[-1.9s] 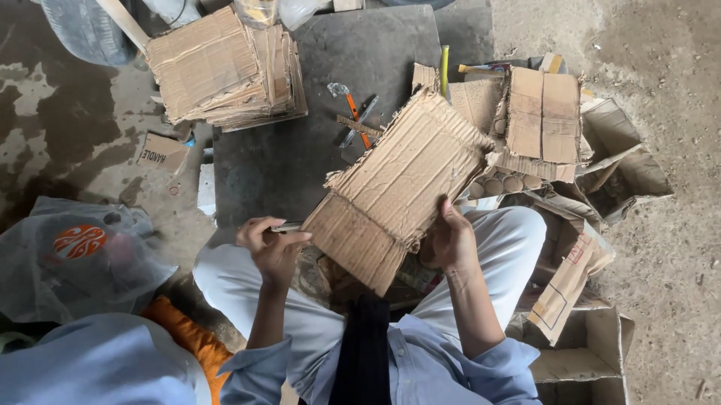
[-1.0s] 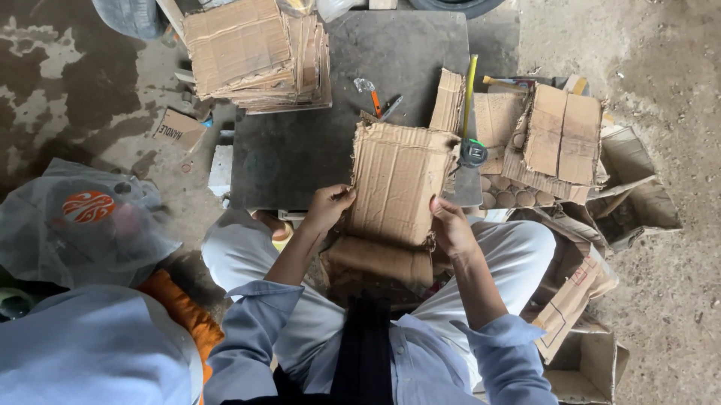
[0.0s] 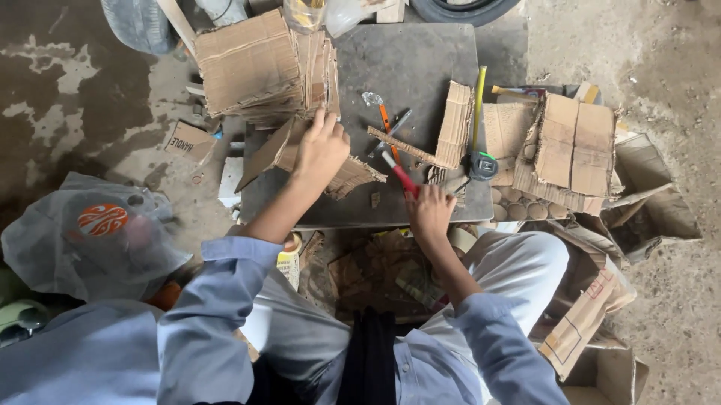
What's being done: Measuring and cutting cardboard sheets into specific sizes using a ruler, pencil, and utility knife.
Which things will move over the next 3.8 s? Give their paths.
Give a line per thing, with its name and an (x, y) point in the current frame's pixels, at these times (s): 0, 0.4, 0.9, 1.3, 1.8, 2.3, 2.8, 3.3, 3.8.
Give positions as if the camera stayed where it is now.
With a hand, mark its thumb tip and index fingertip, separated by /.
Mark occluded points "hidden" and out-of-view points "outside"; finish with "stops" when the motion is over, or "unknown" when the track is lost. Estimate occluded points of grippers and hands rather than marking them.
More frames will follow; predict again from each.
creased cardboard sheet: (306, 161) (298, 162) (313, 177) (326, 191) (334, 189) (337, 189) (349, 191) (349, 194) (336, 210)
red utility knife: (402, 177) (379, 157) (384, 152) (362, 194) (366, 189) (368, 191) (397, 166) (387, 159) (402, 189)
left hand: (340, 134)/(337, 138) (355, 157)/(353, 151) (320, 162)/(310, 135) (335, 172)/(318, 165) (342, 179)/(329, 172) (343, 174)/(332, 172) (347, 191)/(346, 182) (363, 204)/(352, 205) (328, 209)/(319, 217)
right hand: (408, 195)/(420, 190) (368, 178)/(379, 180) (378, 169)/(387, 170) (375, 211)/(369, 193) (381, 220)/(368, 197) (379, 214)/(370, 192) (385, 190)/(394, 173) (371, 175)/(378, 188) (406, 212)/(409, 190)

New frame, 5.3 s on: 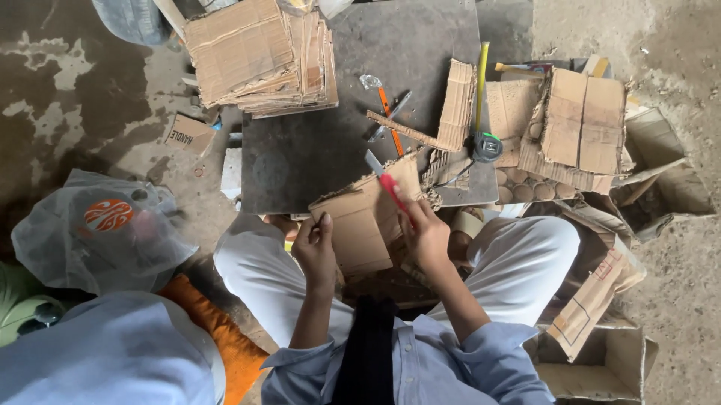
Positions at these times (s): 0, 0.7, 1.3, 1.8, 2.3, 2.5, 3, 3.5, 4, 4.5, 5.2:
creased cardboard sheet: (366, 216) (358, 221) (375, 228) (372, 227) (382, 221) (377, 225) (375, 229) (382, 228) (320, 186) (336, 188) (346, 166)
red utility knife: (390, 187) (412, 191) (395, 199) (411, 189) (382, 223) (397, 199) (384, 209) (391, 207) (447, 171) (422, 163) (422, 163)
tape measure with yellow blade: (487, 146) (487, 146) (487, 146) (487, 146) (487, 146) (487, 146) (487, 146) (487, 146) (487, 146) (484, 145) (392, 227)
left hand: (327, 218)/(325, 217) (330, 221)/(323, 224) (328, 221)/(327, 220) (324, 223)/(320, 223) (327, 221)/(326, 222) (326, 225)/(325, 226) (330, 224)/(328, 224) (332, 224)/(331, 225) (275, 214)/(275, 213) (293, 191)/(280, 195) (350, 184)/(333, 165)
right hand: (394, 215)/(388, 205) (414, 220)/(412, 218) (409, 221)/(401, 206) (414, 221)/(410, 202) (393, 233)/(392, 229) (405, 225)/(400, 216) (395, 231)/(390, 225) (404, 231)/(402, 226) (443, 194)/(454, 171) (476, 141)/(506, 133) (395, 231)/(384, 219)

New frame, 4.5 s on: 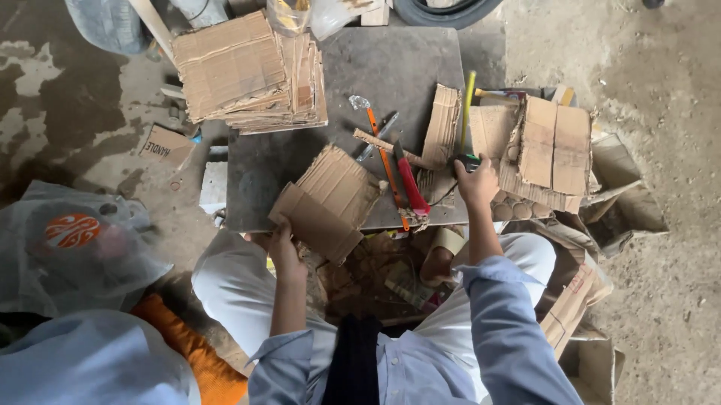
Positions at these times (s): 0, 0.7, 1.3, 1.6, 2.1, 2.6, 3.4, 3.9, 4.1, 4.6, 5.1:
creased cardboard sheet: (327, 202) (336, 181) (342, 186) (342, 186) (336, 198) (331, 200) (387, 184) (516, 152) stops
tape measure with yellow blade: (467, 163) (383, 244) (393, 250) (394, 250) (461, 192) (462, 184) stops
bent corrugated cardboard strip: (442, 126) (442, 126) (442, 126) (442, 126) (442, 126) (442, 126) (442, 126) (442, 126) (442, 126) (434, 123) (588, 88)
left hand: (282, 206)/(267, 208) (339, 198)/(322, 179) (358, 206)/(329, 193) (360, 208)/(330, 197) (310, 213)/(287, 194) (403, 240)/(393, 213) (345, 226)/(356, 226) (504, 208)/(511, 183) (463, 242)/(467, 215) (371, 206)/(371, 198) (348, 220)/(348, 209)
right hand: (458, 159)/(486, 152) (384, 246)/(373, 234) (394, 268)/(386, 247) (395, 259)/(387, 247) (447, 199)/(466, 181) (427, 203)/(447, 188) (450, 195)/(447, 198) (545, 197)/(517, 199) (498, 196)/(467, 189) (439, 134)/(444, 140) (562, 113)/(564, 120)

